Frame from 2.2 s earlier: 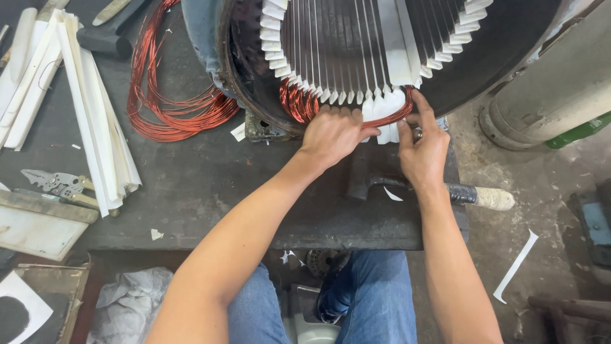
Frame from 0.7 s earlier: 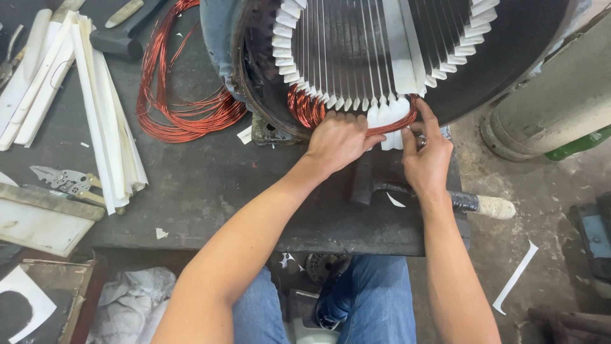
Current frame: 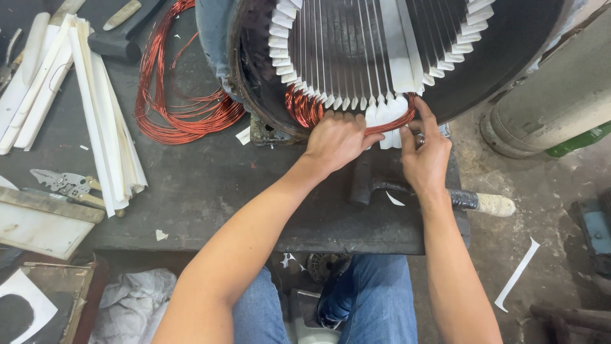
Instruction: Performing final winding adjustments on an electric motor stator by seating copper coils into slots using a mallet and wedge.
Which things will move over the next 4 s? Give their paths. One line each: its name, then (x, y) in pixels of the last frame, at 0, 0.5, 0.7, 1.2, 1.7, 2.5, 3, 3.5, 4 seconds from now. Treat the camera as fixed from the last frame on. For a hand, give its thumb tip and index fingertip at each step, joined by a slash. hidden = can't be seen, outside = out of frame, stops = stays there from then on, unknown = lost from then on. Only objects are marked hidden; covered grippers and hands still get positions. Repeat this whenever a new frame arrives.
copper wire coil: (394, 124) (395, 123) (395, 123) (394, 124) (394, 125) (417, 103) (412, 118) (412, 117) hidden
left hand: (380, 138)/(354, 130) (379, 139)/(354, 131) (379, 139)/(354, 130) (380, 139)/(353, 131) (380, 140)/(353, 131) (440, 99)/(417, 57) (422, 95)/(412, 64) stops

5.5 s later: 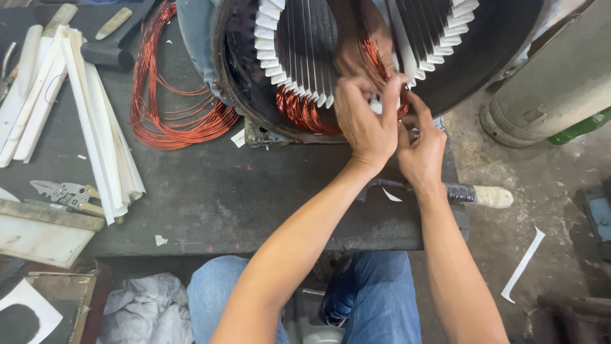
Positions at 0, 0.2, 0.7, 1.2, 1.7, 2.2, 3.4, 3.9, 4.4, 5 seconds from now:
copper wire coil: (384, 76) (394, 113) (389, 109) (384, 105) (384, 102) (381, 103) (392, 110) (394, 105) (391, 108) (386, 113)
white insulation paper strip: (387, 35) (387, 35) (387, 35) (387, 35) (387, 35) (377, 32) (327, 30) (337, 46) (330, 32) (330, 33)
white insulation paper strip: (403, 42) (403, 42) (403, 42) (403, 42) (403, 42) (393, 34) (342, 32) (353, 62) (345, 34) (348, 36)
left hand: (397, 80)/(371, 91) (388, 47)/(353, 41) (389, 95)/(370, 73) (368, 85)/(369, 80) (418, 45)/(395, 55) (364, 75)/(365, 79) (325, 79)/(334, 79) (315, 72)/(332, 62) (310, 80)/(323, 79) (343, 112)/(327, 94)
right hand: (402, 125)/(410, 92) (396, 125)/(406, 94) (406, 108)/(410, 91) (409, 102)/(409, 113) (415, 98)/(412, 106) (418, 98)/(412, 103) (430, 100)/(423, 104) stops

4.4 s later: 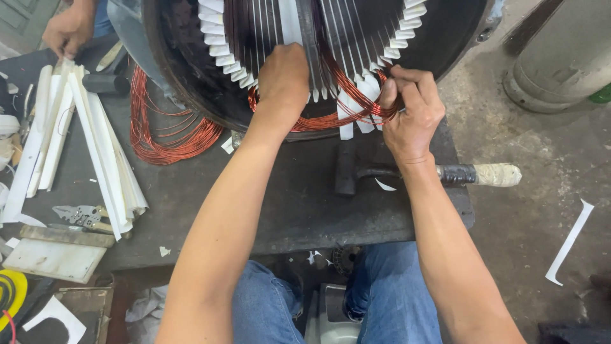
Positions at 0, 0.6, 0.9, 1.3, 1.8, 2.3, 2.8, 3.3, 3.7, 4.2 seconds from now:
white insulation paper strip: (287, 24) (283, 25) (282, 22) (279, 30) (278, 41) stops
white insulation paper strip: (297, 24) (295, 25) (292, 24) (294, 31) (291, 47) stops
left hand: (283, 76)/(297, 72) (320, 104)/(303, 87) (307, 94)/(301, 92) (318, 89)/(311, 79) (296, 93)/(300, 74) (294, 93)/(299, 80) (294, 91)/(301, 75) stops

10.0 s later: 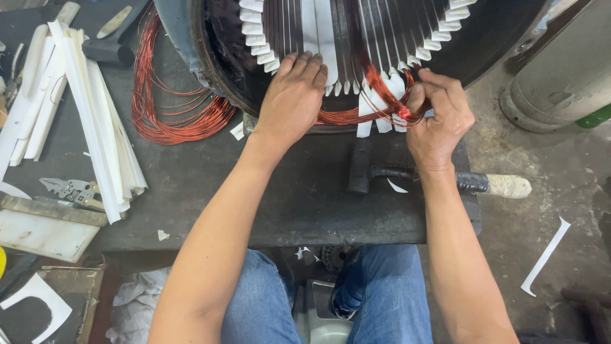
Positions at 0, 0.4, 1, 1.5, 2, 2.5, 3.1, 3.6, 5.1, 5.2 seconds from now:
copper wire coil: (384, 92) (383, 96) (370, 105) (375, 99) (354, 106) (365, 104) (387, 121) (366, 117) (335, 107) (332, 103)
left hand: (318, 83)/(322, 66) (318, 82)/(323, 66) (317, 83)/(322, 65) (317, 83)/(323, 65) (316, 86)/(316, 80) (310, 87)/(312, 69) (396, 146)/(363, 124) (373, 128)/(346, 120) (313, 84)/(333, 91) (310, 80)/(338, 86)
right hand: (422, 82)/(418, 91) (421, 83)/(418, 91) (419, 84)/(416, 90) (420, 83)/(417, 92) (408, 81)/(407, 89) (415, 82)/(412, 89) (392, 96)/(403, 103) (368, 115)/(384, 119) (333, 123)/(356, 125) (337, 120)/(361, 128)

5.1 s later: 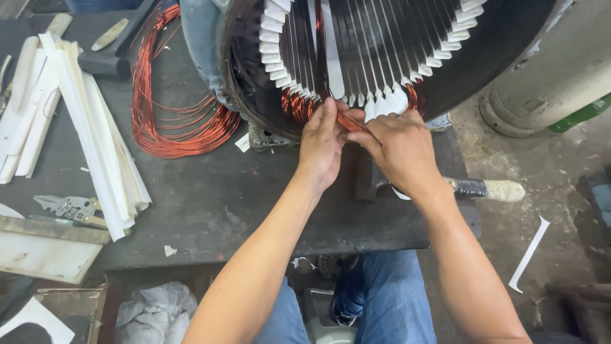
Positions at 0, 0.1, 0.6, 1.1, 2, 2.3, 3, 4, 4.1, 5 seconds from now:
copper wire coil: (349, 122) (347, 118) (356, 103) (353, 115) (350, 113) (353, 113) (353, 112) (348, 119) (346, 123) (327, 101)
left hand: (327, 100)/(345, 106) (325, 96)/(351, 102) (321, 64)/(357, 69) (326, 66)/(344, 69) (328, 82)/(349, 87) (331, 79)/(352, 84) (330, 78)/(353, 82) (325, 86)/(348, 89) (322, 90)/(347, 93) (341, 113)/(345, 115)
right hand: (350, 137)/(370, 139) (354, 135)/(375, 142) (370, 127)/(390, 145) (355, 136)/(375, 138) (359, 124)/(362, 133) (361, 125)/(364, 135) (362, 122)/(365, 132) (357, 130)/(362, 137) (356, 131)/(362, 141) (312, 30)/(318, 37)

